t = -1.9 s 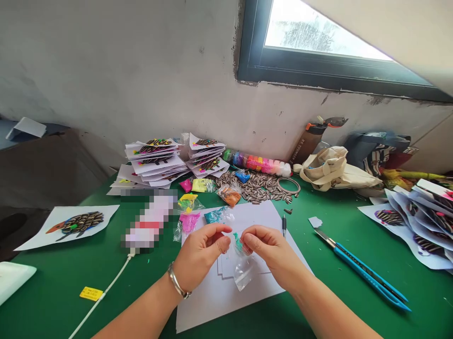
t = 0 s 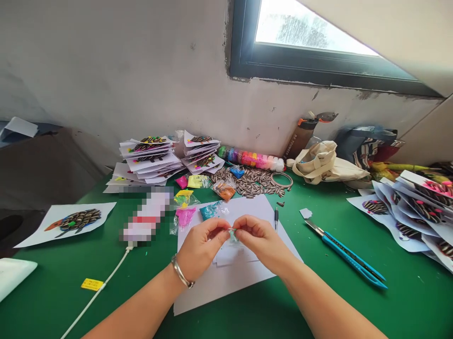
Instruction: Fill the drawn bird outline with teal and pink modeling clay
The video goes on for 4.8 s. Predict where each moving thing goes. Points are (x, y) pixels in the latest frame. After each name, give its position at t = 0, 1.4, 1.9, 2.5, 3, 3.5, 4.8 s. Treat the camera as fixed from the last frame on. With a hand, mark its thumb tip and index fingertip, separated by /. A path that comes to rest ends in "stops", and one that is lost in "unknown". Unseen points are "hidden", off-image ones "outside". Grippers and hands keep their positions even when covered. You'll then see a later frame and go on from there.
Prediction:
small clear plastic bag: (234, 241) (241, 246) (244, 248) (238, 233) (238, 230) (234, 226) (237, 229)
left hand: (231, 230)/(232, 230) (241, 230)/(239, 233) (238, 225)/(234, 231) (236, 222)/(229, 232) (234, 216)/(231, 226) (228, 213)/(227, 215) (240, 230)/(234, 233)
right hand: (237, 230)/(233, 232) (241, 223)/(260, 239) (238, 226)/(250, 241) (243, 221)/(243, 221) (252, 212)/(243, 210) (243, 225)/(239, 227) (242, 220)/(242, 231)

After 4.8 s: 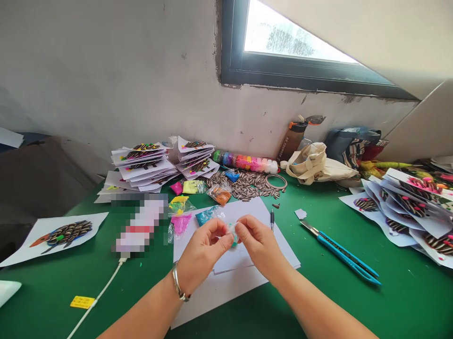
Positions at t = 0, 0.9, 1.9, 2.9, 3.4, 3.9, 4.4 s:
small clear plastic bag: (233, 234) (233, 235) (236, 241) (229, 233) (212, 214) (146, 213) (54, 212)
left hand: (235, 235)/(230, 239) (232, 231)/(224, 232) (237, 234)/(237, 245) (226, 222)/(229, 227) (202, 207)/(202, 208) unknown
right hand: (238, 225)/(238, 236) (238, 231)/(240, 215) (234, 233)/(232, 227) (238, 229)/(240, 227) (246, 221)/(249, 221) (237, 229)/(235, 233) (237, 231)/(231, 235)

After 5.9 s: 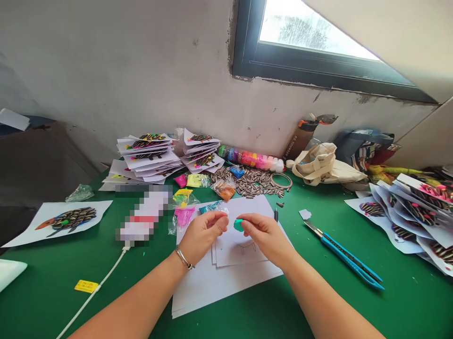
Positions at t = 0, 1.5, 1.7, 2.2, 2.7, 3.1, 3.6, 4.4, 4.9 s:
teal modeling clay lump: (239, 225) (246, 227) (245, 226) (245, 224) (247, 227) (252, 236) (248, 221) (249, 232) (247, 236)
left hand: (229, 219)/(229, 218) (251, 222)/(243, 226) (252, 221)/(242, 228) (251, 223)/(242, 229) (251, 221)/(244, 233) (253, 222)/(249, 237) (251, 222)/(244, 225) (253, 222)/(248, 236) (252, 225)/(245, 236)
right hand: (242, 223)/(235, 222) (245, 222)/(246, 229) (243, 227)/(249, 238) (249, 222)/(251, 238) (249, 226)/(247, 231) (250, 223)/(254, 234) (249, 224)/(253, 234) (251, 222)/(249, 230) (249, 223)/(252, 236)

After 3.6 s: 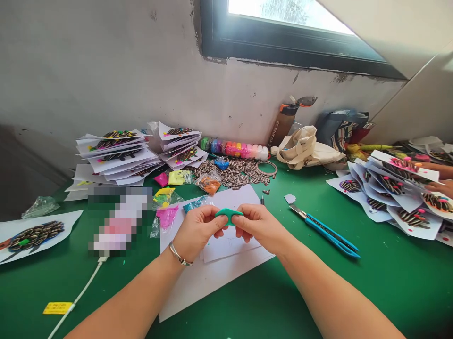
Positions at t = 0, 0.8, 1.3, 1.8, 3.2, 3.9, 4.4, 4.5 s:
teal modeling clay lump: (229, 216) (231, 227) (230, 231) (230, 222) (222, 227) (229, 224) stops
left hand: (232, 217)/(227, 220) (235, 216)/(232, 230) (234, 220)/(229, 231) (233, 215)/(231, 224) (212, 222)/(219, 224) (214, 233)/(214, 238) stops
right hand: (231, 218)/(236, 227) (234, 216)/(233, 224) (232, 218)/(236, 230) (232, 218)/(234, 227) (229, 223)/(232, 233) (239, 217)/(240, 225) (243, 215)/(242, 220) (244, 216)/(242, 219)

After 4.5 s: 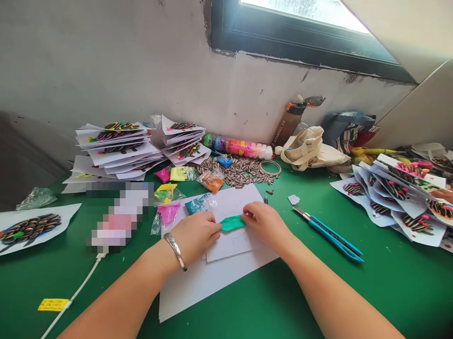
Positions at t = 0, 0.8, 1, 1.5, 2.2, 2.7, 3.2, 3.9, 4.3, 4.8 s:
right hand: (247, 215)/(245, 218) (261, 227)/(246, 221) (262, 225)/(247, 220) (261, 225)/(247, 225) (259, 228)/(245, 228) (262, 228)/(248, 230) (262, 228)/(248, 229) (260, 231)/(241, 229) (261, 231)/(244, 233) (259, 230)/(242, 229)

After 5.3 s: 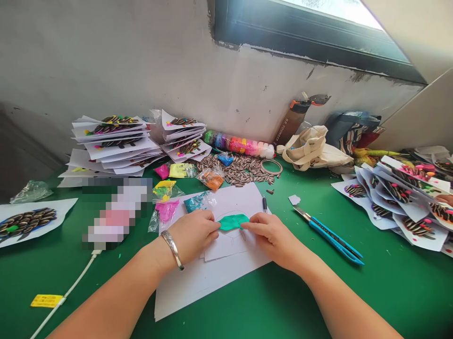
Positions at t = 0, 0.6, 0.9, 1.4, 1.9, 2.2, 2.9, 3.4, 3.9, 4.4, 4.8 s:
right hand: (259, 233)/(239, 229) (256, 236)/(241, 240) (257, 234)/(239, 234) (256, 234)/(238, 233) (258, 234)/(241, 234) (261, 235)/(242, 238) (255, 233)/(236, 227) (255, 239)/(235, 241) (260, 240)/(238, 238) (257, 240)/(237, 239) (258, 240)/(238, 241)

